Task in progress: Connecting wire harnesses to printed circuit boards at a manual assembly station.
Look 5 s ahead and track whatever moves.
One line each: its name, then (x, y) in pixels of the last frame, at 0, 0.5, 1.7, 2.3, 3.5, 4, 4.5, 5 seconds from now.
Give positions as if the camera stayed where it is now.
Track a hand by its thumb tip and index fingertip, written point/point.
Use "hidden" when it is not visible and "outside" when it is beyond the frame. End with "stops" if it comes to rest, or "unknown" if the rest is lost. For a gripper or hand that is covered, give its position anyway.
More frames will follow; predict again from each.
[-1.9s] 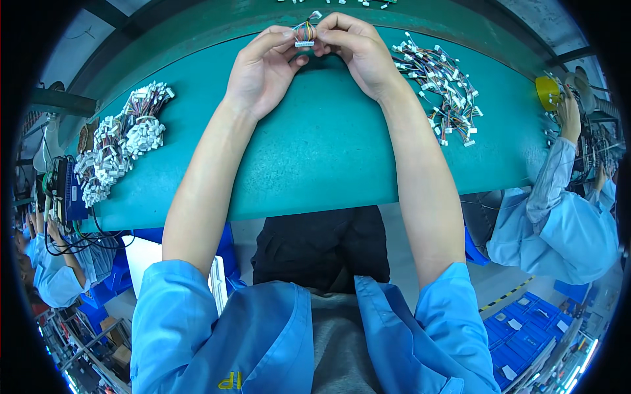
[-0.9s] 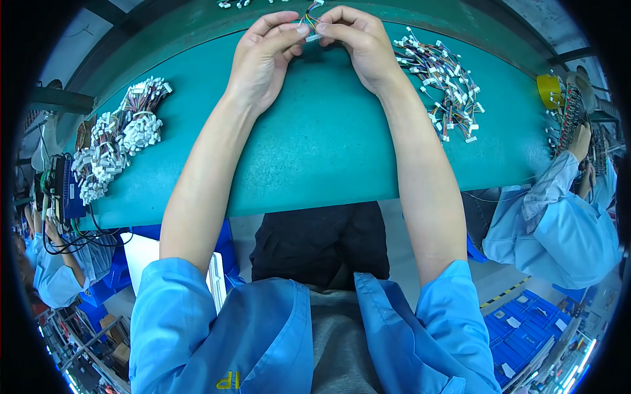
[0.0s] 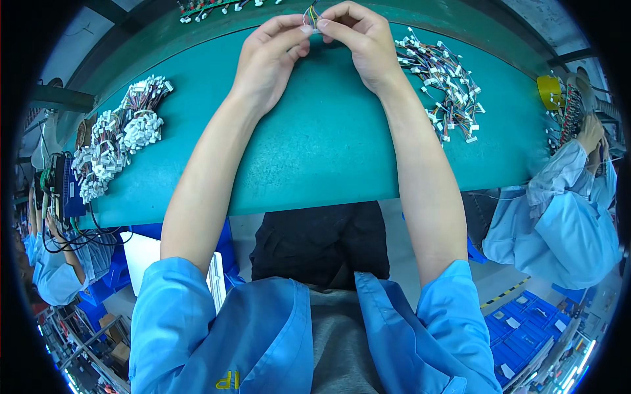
left hand: (293, 27)/(302, 17) (307, 34)/(313, 26) (311, 34)/(318, 34) (313, 34)/(317, 32) (299, 27)/(314, 33) (302, 27)/(315, 40) (310, 37)/(313, 34) (310, 38)/(304, 30)

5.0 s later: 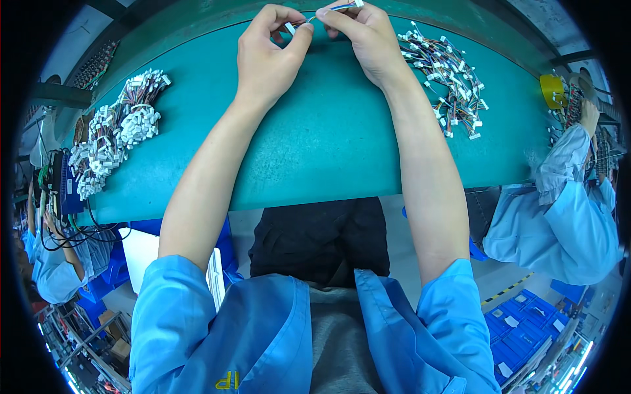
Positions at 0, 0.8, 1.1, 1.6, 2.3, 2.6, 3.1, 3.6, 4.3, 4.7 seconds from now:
multicolored wire harness with white connectors: (319, 15) (323, 17) (321, 16) (316, 20) (314, 19) (333, 20) (338, 21) (348, 26) (333, 27) (326, 28)
left hand: (310, 30)/(304, 23) (316, 33)/(312, 27) (308, 34)/(306, 27) (303, 34)/(303, 31) (299, 35)/(301, 39) (329, 45)/(326, 40) (326, 35)/(329, 38) (337, 43)/(339, 46) (331, 47)/(331, 48) (327, 45)/(329, 45)
right hand: (319, 10)/(318, 17) (320, 17)/(324, 26) (319, 16)/(319, 25) (309, 21)/(306, 21) (310, 21)/(312, 28) (323, 26)/(335, 38) (344, 17)/(338, 23) (357, 19)/(346, 19) (336, 20)/(330, 21) (334, 18)/(331, 21)

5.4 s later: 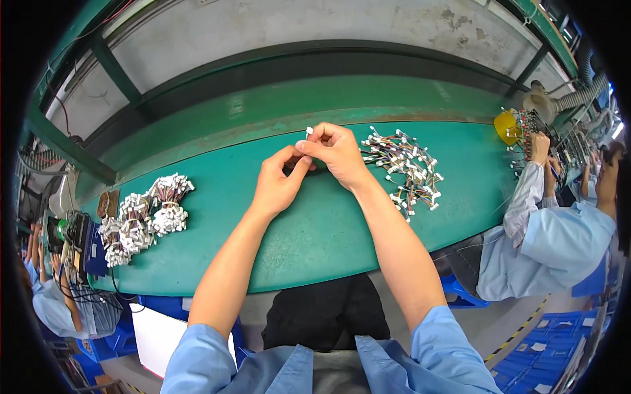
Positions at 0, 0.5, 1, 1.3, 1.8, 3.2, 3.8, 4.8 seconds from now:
multicolored wire harness with white connectors: (307, 150) (307, 153) (310, 149) (304, 151) (294, 148) (275, 127) (287, 124) (306, 127)
left hand: (308, 159)/(311, 159) (305, 159)/(308, 159) (309, 160)/(310, 159) (304, 158)/(307, 156) (298, 156)/(303, 154) (282, 140)/(286, 139) (283, 139)/(286, 137) (303, 140)/(305, 139)
right hand: (304, 146)/(308, 146) (302, 145)/(300, 147) (301, 149)/(307, 153) (300, 144)/(301, 150) (296, 142)/(298, 147) (330, 107)/(319, 118) (308, 140)/(320, 183) (339, 316)/(334, 339)

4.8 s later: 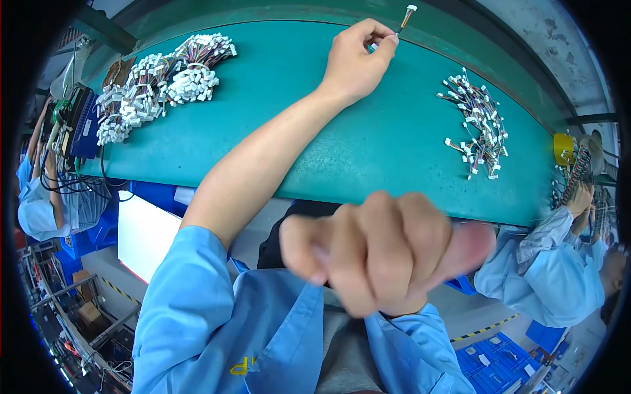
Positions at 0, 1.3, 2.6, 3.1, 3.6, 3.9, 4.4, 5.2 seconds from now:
multicolored wire harness with white connectors: (398, 32) (414, 45) (381, 32) (383, 27) (390, 29) (385, 41) (376, 48) (408, 57)
left hand: (390, 43)/(391, 43) (395, 57)/(395, 56) (373, 41)/(374, 39) (381, 40)/(386, 38) (365, 29)/(367, 23) (333, 15)/(333, 4) (355, 8)/outside (380, 79)/(387, 75)
right hand: (476, 281)/(418, 302) (480, 246)/(464, 259) (439, 248)/(449, 211) (421, 129)/(429, 103) (386, 54)/(382, 53) (384, 51)/(388, 57) (380, 61)/(382, 62) (383, 74)/(386, 68)

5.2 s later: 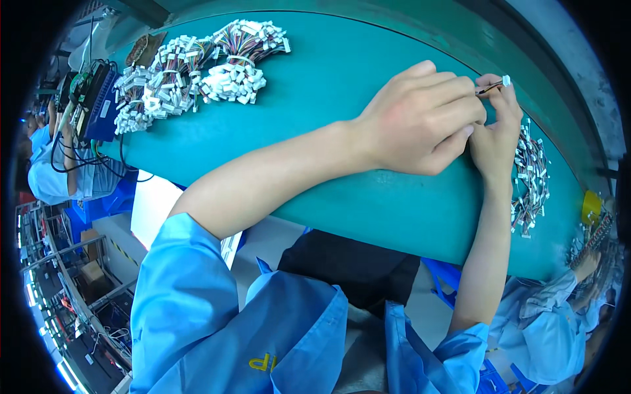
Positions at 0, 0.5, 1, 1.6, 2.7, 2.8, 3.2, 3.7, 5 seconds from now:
multicolored wire harness with white connectors: (483, 92) (476, 90) (472, 96) (453, 70) (447, 83) (448, 80) (497, 122) (476, 74) (459, 51)
multicolored wire harness with white connectors: hidden hidden hidden hidden (532, 228) (540, 220) (561, 220) (470, 65) hidden
small bundle of wire harnesses: (197, 62) (197, 62) (197, 62) (197, 62) (197, 62) (197, 62) (197, 62) (197, 62) (176, 38)
white rubber band: hidden hidden hidden hidden hidden hidden hidden (200, 65) (192, 31)
left hand: (457, 119)/(469, 119) (459, 135)/(472, 135) (458, 107)/(470, 94) (449, 83)/(458, 72) (448, 101)/(456, 89) (449, 101)/(457, 90) (482, 143)/(483, 146) (473, 86)/(484, 102) (467, 75)/(462, 85)
right hand: (452, 102)/(456, 96) (463, 99)/(468, 97) (451, 116)/(455, 106) (453, 95)/(450, 87) (533, 241)/(536, 241) (539, 240)/(544, 240) (559, 243)/(566, 241) (473, 118)/(469, 109) (203, 30)/(189, 32)

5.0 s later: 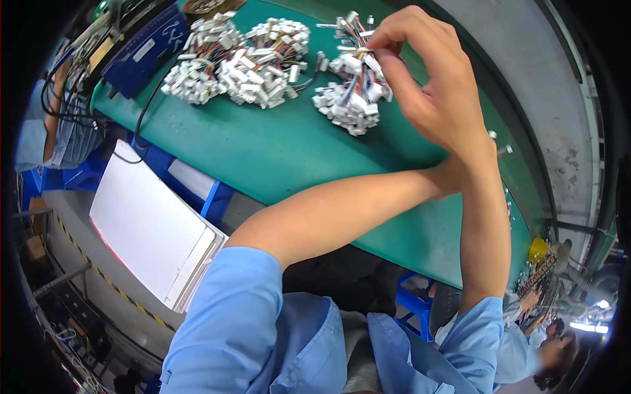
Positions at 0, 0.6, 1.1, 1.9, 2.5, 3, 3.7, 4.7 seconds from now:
multicolored wire harness with white connectors: (496, 154) (481, 138) (474, 150) hidden hidden hidden hidden hidden
small bundle of wire harnesses: (359, 49) (497, 169) (480, 173) (471, 148) (469, 134) (471, 130) (467, 119) (484, 148)
white rubber band: (361, 49) hidden hidden (454, 190) (452, 167) (441, 162) (448, 176) hidden
left hand: (496, 170)/(490, 174) (494, 151)/(493, 164) (484, 169)/(478, 176) (472, 157)/(465, 159) (474, 128)/(471, 136) (474, 119)/(475, 129) (475, 126)/(471, 131) (490, 144)/(484, 151)
right hand: (380, 62)/(372, 54) (496, 179)/(504, 177) (480, 183)/(486, 181) (454, 211)/(463, 210) (443, 191)/(450, 195) (440, 186)/(442, 183) (439, 211)/(437, 209) (485, 189)/(491, 182)

